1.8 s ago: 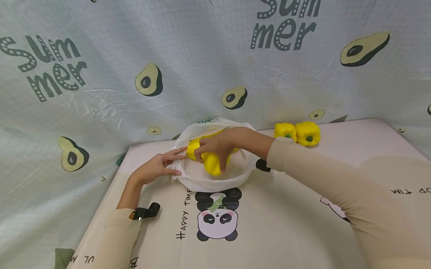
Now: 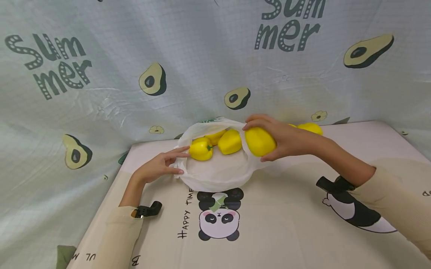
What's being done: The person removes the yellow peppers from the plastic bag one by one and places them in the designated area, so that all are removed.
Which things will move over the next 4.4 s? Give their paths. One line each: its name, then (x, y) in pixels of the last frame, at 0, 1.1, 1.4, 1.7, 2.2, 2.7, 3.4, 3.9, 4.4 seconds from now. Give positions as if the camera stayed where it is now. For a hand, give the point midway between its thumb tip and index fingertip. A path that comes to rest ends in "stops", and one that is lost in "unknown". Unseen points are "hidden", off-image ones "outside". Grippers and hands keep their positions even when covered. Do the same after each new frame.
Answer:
yellow bell pepper: (260, 140) (274, 135) (279, 136) (289, 132) (301, 133) (312, 134) (315, 135) (317, 136) (322, 136)
right hand: (250, 145) (265, 136) (270, 136) (281, 132) (293, 133) (303, 134) (307, 136) (309, 136) (314, 135)

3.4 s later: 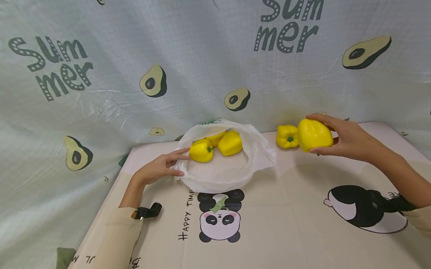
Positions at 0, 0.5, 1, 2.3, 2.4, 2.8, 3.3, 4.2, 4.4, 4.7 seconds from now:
yellow bell pepper: (315, 135) (316, 136) (321, 136) (336, 131) (336, 131) (338, 132) (340, 132) (337, 133) stops
right hand: (307, 136) (309, 136) (314, 135) (329, 130) (330, 130) (332, 130) (334, 130) (332, 130) stops

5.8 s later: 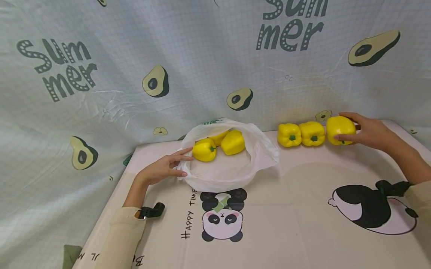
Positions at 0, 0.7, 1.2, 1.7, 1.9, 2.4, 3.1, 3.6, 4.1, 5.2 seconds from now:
right hand: (336, 126) (336, 127) (334, 128) (331, 128) (329, 129) (329, 130) (329, 128) (328, 120) (316, 121) (279, 141)

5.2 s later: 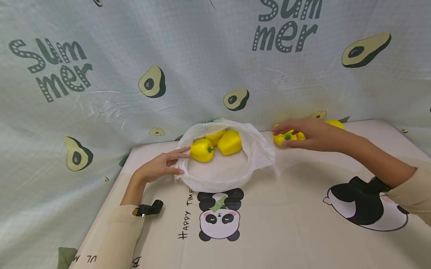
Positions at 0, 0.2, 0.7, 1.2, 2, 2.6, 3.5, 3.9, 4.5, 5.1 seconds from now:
yellow bell pepper: (202, 151) (202, 151) (202, 151) (202, 151) (202, 151) (200, 151) (204, 156) (204, 157) (205, 159) (217, 154)
right hand: (275, 141) (266, 145) (248, 144) (238, 141) (209, 151) (199, 148) (200, 153) (197, 155) (197, 157) (210, 152)

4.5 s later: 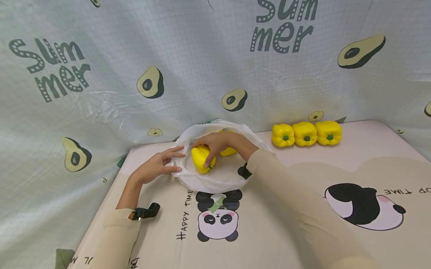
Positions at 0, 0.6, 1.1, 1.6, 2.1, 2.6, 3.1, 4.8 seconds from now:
yellow bell pepper: (203, 159) (216, 154) (224, 149) (230, 144) (232, 149) (240, 151) (251, 149) (295, 147)
right hand: (196, 157) (208, 152) (216, 148) (221, 144) (223, 148) (231, 151) (241, 150) (284, 145)

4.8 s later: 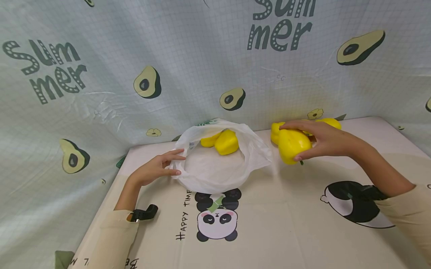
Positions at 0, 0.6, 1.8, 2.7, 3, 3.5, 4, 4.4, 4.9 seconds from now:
yellow bell pepper: (294, 146) (294, 149) (290, 151) (288, 154) (288, 153) (290, 153) (289, 155) stops
right hand: (283, 144) (283, 147) (281, 149) stops

